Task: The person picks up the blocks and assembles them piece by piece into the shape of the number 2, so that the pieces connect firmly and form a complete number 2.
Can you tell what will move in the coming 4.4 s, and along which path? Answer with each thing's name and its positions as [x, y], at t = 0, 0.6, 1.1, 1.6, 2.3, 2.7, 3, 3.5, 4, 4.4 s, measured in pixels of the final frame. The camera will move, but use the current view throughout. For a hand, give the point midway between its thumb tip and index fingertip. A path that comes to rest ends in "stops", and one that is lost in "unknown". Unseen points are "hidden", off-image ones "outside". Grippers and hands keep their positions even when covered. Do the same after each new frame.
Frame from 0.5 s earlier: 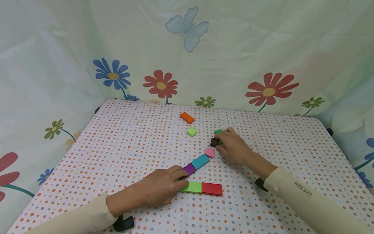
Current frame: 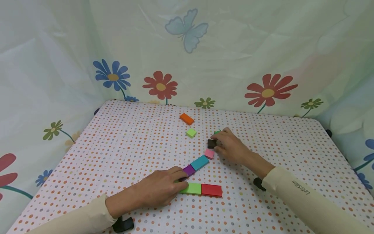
right hand: [221, 143] [220, 144] [219, 144] [220, 145] [221, 145] [223, 141] [223, 137] [230, 132] stops

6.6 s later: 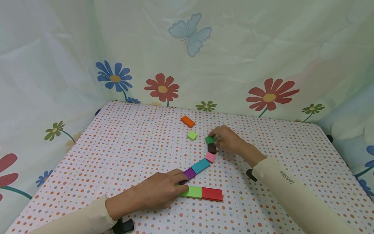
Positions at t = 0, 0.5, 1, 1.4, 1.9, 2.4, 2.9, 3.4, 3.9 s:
left hand: [191, 193] [192, 193] [191, 193] [191, 193] [193, 192] [194, 188] [194, 180] [195, 154] [192, 130]
right hand: [220, 140] [220, 140] [220, 140] [220, 140] [222, 139] [217, 147] [210, 166] [208, 178] [208, 180]

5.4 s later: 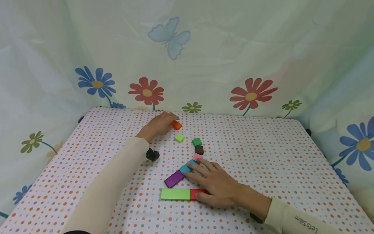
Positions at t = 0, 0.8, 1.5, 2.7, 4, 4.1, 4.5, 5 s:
orange rectangular block: [175, 124] [176, 124] [176, 125] [192, 132] [183, 137] stops
left hand: [183, 123] [182, 124] [184, 124] [199, 133] [190, 137] stops

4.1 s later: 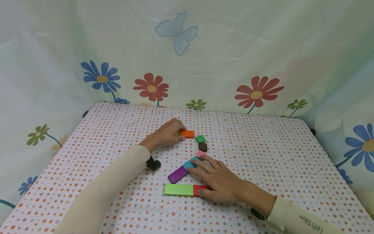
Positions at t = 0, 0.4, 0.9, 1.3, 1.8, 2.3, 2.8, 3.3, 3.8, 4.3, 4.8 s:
left hand: [194, 135] [194, 136] [195, 136] [195, 135] [190, 133] [185, 134] [181, 136] stops

